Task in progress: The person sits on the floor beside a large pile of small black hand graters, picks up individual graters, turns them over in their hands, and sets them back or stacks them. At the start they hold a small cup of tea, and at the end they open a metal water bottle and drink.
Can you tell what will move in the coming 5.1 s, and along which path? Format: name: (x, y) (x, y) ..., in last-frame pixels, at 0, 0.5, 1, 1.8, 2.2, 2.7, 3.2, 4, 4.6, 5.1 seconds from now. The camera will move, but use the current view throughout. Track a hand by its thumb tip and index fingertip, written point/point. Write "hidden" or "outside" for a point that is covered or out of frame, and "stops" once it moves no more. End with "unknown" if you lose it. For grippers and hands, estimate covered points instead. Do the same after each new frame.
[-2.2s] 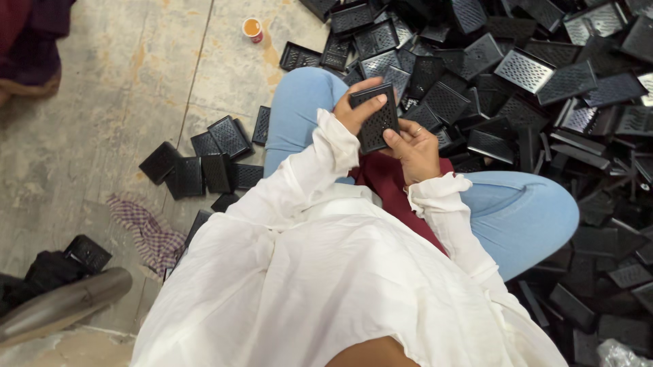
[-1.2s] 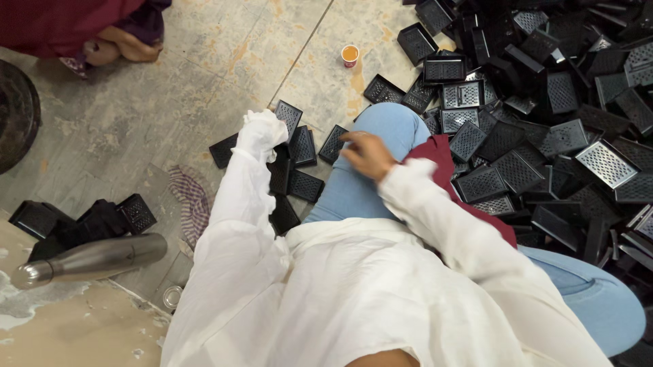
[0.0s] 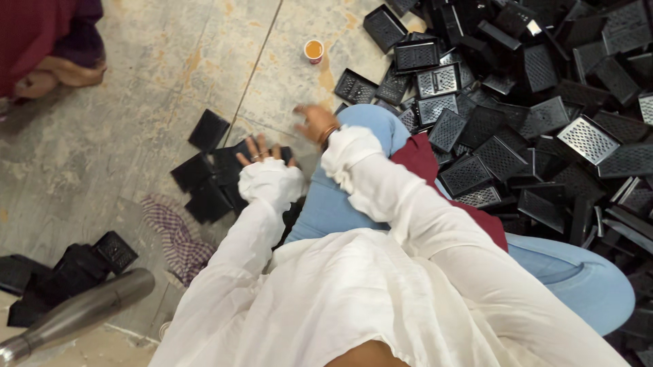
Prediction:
black plastic grater tray: (355, 88) (352, 86) (403, 118) (461, 172) (450, 166) (434, 161) (422, 154) (310, 151) stops
black perforated grater lid: hidden hidden hidden (469, 185) (457, 173) (438, 166) (423, 154) (310, 151) stops
black plastic grater tray: hidden hidden hidden hidden hidden hidden hidden hidden (469, 97) (454, 152)
black perforated grater lid: hidden hidden hidden hidden hidden hidden hidden hidden (503, 207) (479, 184)
left hand: (292, 166)/(274, 147) (333, 111)/(319, 90) (405, 100)/(403, 83) (466, 152)/(474, 142) (432, 124)/(455, 122) (445, 157)/(445, 136) (413, 164)/(408, 147) (413, 112)/(397, 88) (485, 113)/(478, 100) (453, 163)/(456, 151)
right hand: (294, 126)/(292, 108) (357, 93)/(359, 90) (471, 116)/(473, 109) (453, 208)/(478, 186) (439, 196)/(457, 175) (437, 192)/(446, 172) (445, 181)/(447, 167) (534, 203)/(532, 186) (487, 224)/(517, 206) (461, 195)/(488, 175)

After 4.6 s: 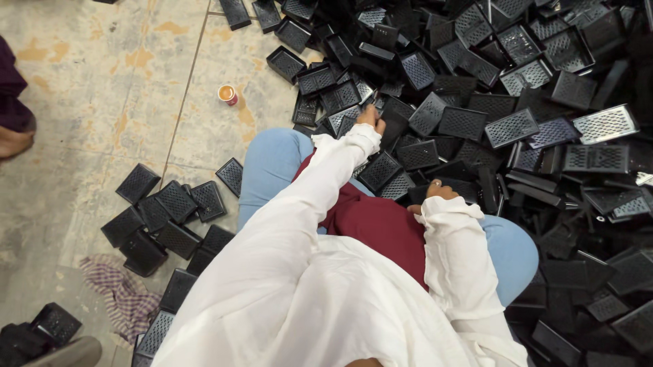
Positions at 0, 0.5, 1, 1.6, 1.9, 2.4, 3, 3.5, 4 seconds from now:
black plastic grater tray: (369, 104) (364, 152) (334, 161) (351, 169) (359, 165) (354, 163) (341, 159) (365, 140) (366, 154)
black perforated grater lid: (426, 194) (374, 172) (354, 174) (357, 175) (362, 167) (356, 165) (341, 159) (365, 140) (366, 154)
left hand: (387, 115)/(378, 105) (365, 163)/(367, 151) (312, 135)/(335, 127) (329, 150)/(351, 141) (335, 143)/(356, 134) (351, 144)/(355, 132) (333, 140)/(351, 127) (358, 158)/(356, 141) (355, 165)/(357, 150)
right hand: (416, 212)/(439, 190) (362, 186)/(380, 163) (342, 193)/(358, 166) (344, 192)/(358, 165) (351, 187)/(364, 161) (345, 186)/(354, 159) (358, 184)/(351, 172) (375, 169)/(371, 164) (374, 169)/(375, 163)

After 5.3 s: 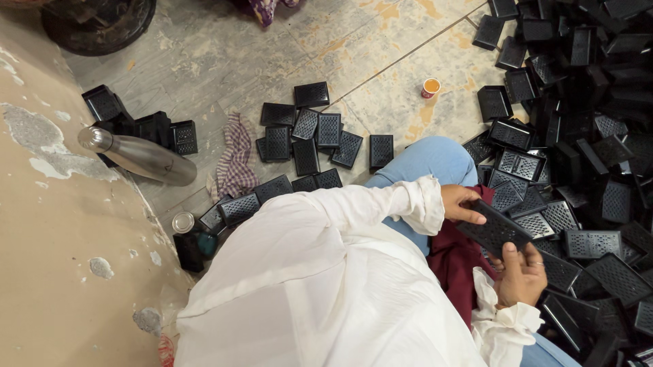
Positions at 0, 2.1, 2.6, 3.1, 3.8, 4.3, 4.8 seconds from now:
black plastic grater tray: (382, 151) (382, 151) (382, 151) (375, 148) (354, 141) stops
black plastic grater box: (278, 114) (278, 114) (277, 109) (264, 102) stops
right hand: (511, 246)/(521, 239) (451, 220)/(453, 215) (448, 222)/(451, 217) (446, 225)/(449, 220) (448, 222)/(450, 217) (456, 223)/(459, 218) (451, 225)/(454, 220)

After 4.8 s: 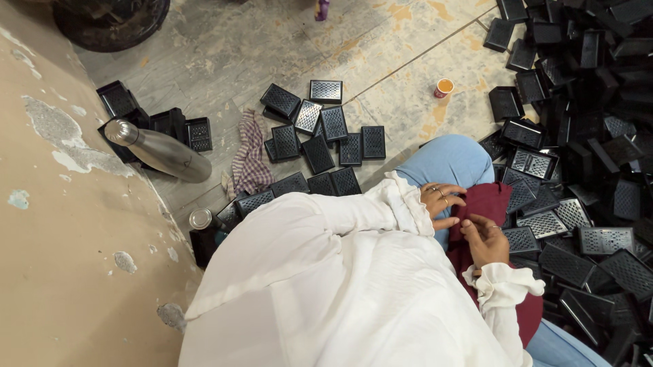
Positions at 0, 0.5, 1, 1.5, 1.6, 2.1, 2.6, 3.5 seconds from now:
black plastic grater: hidden hidden hidden (510, 240) (510, 240) (520, 193) (566, 253) (538, 240)
black plastic grater tray: hidden hidden hidden (517, 196) (517, 196) (517, 162) (512, 134) (426, 261)
left hand: (453, 222)/(461, 205) (454, 222)/(460, 206) (455, 220)/(461, 206) (520, 159)/(524, 149) (521, 157)/(523, 147) (528, 164)/(534, 150) (538, 145)/(542, 142) (442, 269)/(449, 267)
right hand: (467, 223)/(470, 217) (465, 223)/(469, 218) (496, 225)/(501, 219) (559, 238)/(572, 237) (530, 223)/(545, 216) (504, 203)/(517, 178) (576, 260)/(581, 256) (548, 253)/(554, 251)

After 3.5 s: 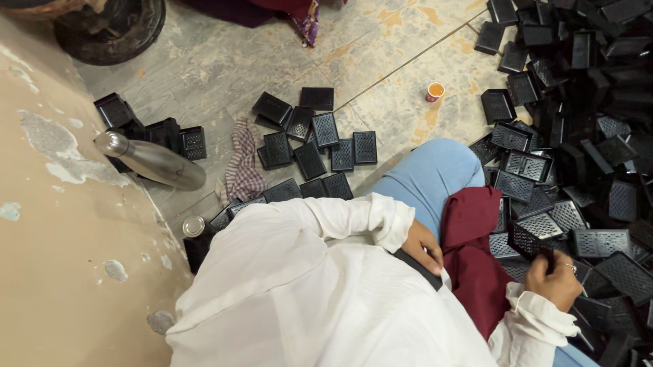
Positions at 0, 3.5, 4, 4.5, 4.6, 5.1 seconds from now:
black plastic grater: (533, 245) (563, 194) (561, 192) (570, 190) (560, 170) (475, 185)
black plastic grater tray: (418, 267) hidden hidden hidden (379, 92) (441, 189)
right hand: (543, 257)/(548, 256) (570, 202)/(576, 201) (566, 204)/(571, 202) (580, 201)/(584, 198) (570, 193)/(573, 186) (461, 211)/(481, 184)

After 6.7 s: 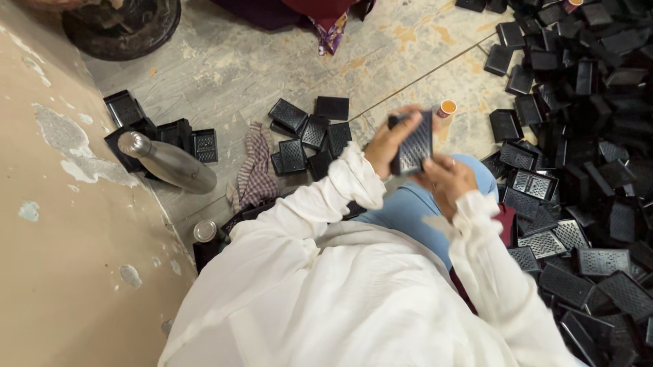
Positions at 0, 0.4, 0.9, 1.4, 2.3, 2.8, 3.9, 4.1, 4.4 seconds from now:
black plastic grater box: (332, 107) (332, 107) (332, 107) (336, 113) (358, 107) (363, 97) stops
black plastic grater: (412, 143) (361, 83) (349, 98) (340, 100) (358, 98) (362, 94) (361, 88) stops
black plastic grater tray: (410, 145) (360, 84) (349, 99) (340, 100) (358, 98) (362, 94) stops
black plastic grater box: (288, 114) (288, 114) (284, 109) (299, 104) stops
left hand: (417, 124)/(422, 117) (362, 95)/(360, 92) (317, 117)/(312, 102) (322, 125)/(327, 115) (360, 123)/(355, 110) (368, 119)/(362, 113) outside unknown
right hand: (428, 162)/(421, 157) (376, 93)/(377, 91) (357, 92)/(356, 91) (339, 101)/(350, 99) (366, 95)/(363, 83) (370, 95)/(369, 91) (502, 160)/(506, 156) (519, 188)/(525, 184) (535, 240)/(542, 238)

